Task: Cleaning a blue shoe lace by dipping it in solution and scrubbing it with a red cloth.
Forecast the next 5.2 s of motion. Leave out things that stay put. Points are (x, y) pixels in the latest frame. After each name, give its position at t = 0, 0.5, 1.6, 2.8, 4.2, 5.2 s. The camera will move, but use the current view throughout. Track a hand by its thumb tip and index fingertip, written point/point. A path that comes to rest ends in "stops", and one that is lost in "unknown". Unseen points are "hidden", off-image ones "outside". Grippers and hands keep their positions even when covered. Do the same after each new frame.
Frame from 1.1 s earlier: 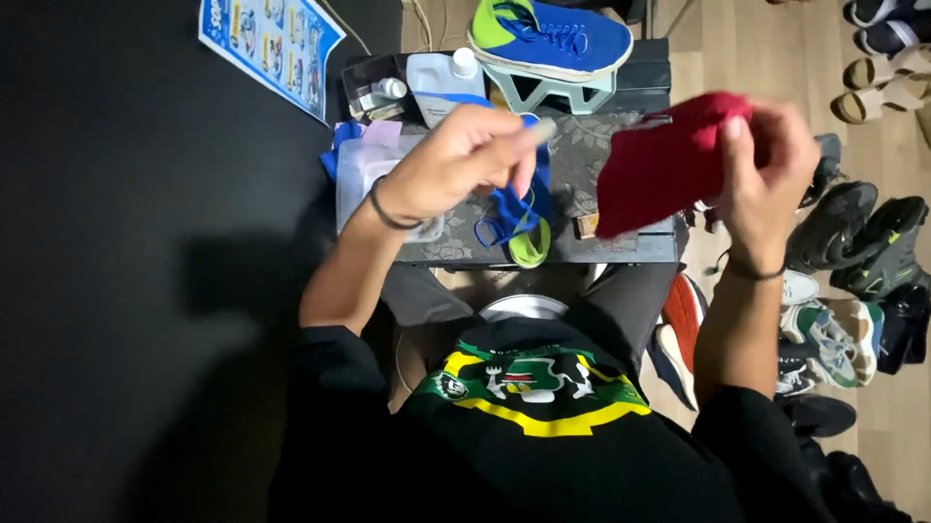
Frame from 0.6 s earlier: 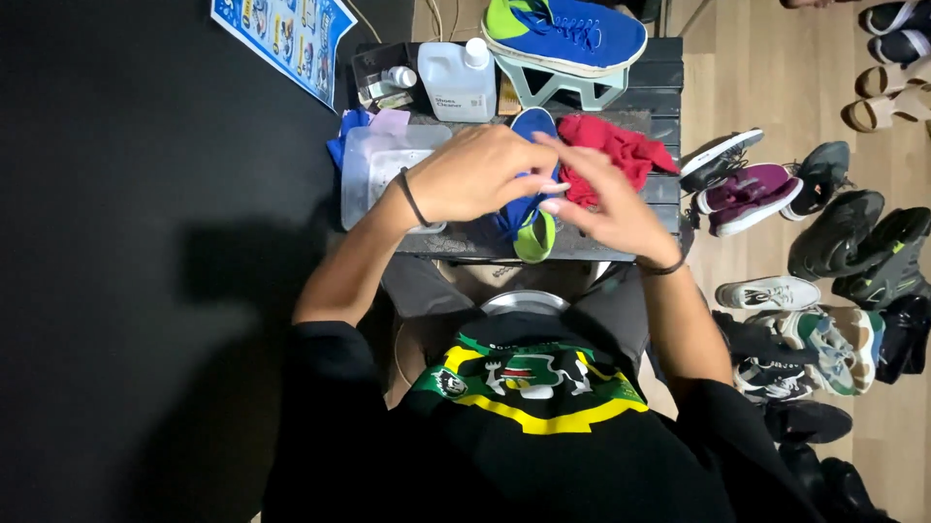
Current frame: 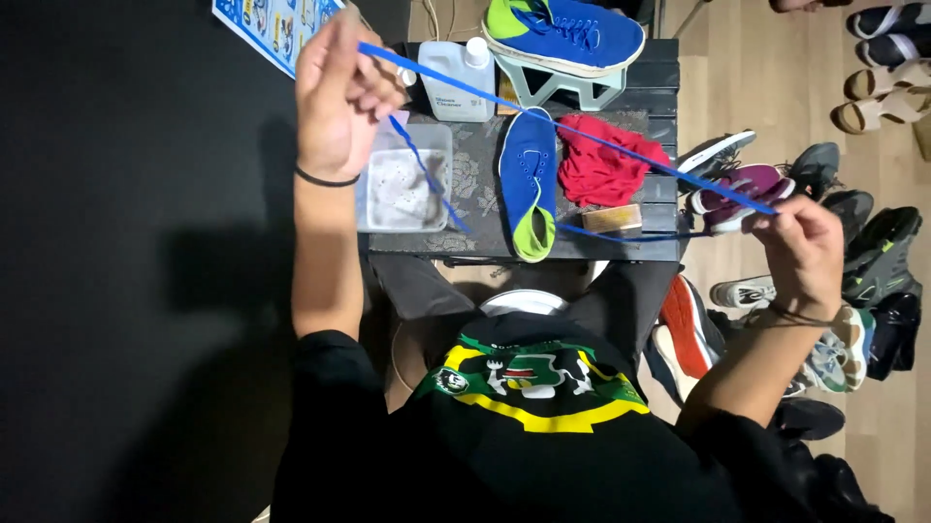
blue shoelace: (570, 131) (576, 208) (607, 182) (590, 177) (600, 173) (593, 200)
unlaced blue and green sneaker: (528, 183) (528, 183) (528, 183) (515, 177) (484, 188) (481, 203)
left hand: (352, 40)/(371, 60) (335, 29)/(367, 46) (579, 150)/(575, 140) (537, 168)/(526, 168) (527, 182)/(530, 167) (526, 178)/(529, 176)
right hand: (786, 217)/(779, 219) (841, 294)/(843, 282) (762, 261)/(771, 254) (632, 229)/(620, 210) (546, 164)/(548, 165) (536, 171)/(537, 168)

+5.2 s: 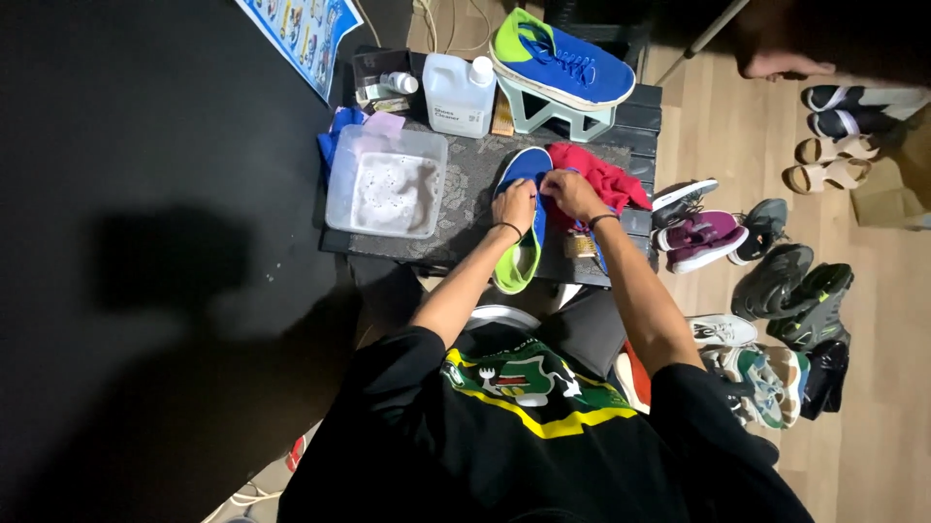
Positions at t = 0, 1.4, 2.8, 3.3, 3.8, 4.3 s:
blue shoelace: (594, 227) (564, 206) (594, 210) (594, 206) (594, 212) (588, 204)
left hand: (531, 197)/(534, 195) (522, 220)/(501, 192) (509, 209)/(507, 201) (509, 208)/(509, 197) (512, 211)/(514, 200) (512, 223)/(511, 202)
right hand: (542, 192)/(542, 189) (537, 114)/(534, 110) (530, 196)/(528, 196) (527, 197)/(527, 198) (524, 194)/(525, 193) (518, 189)/(517, 177)

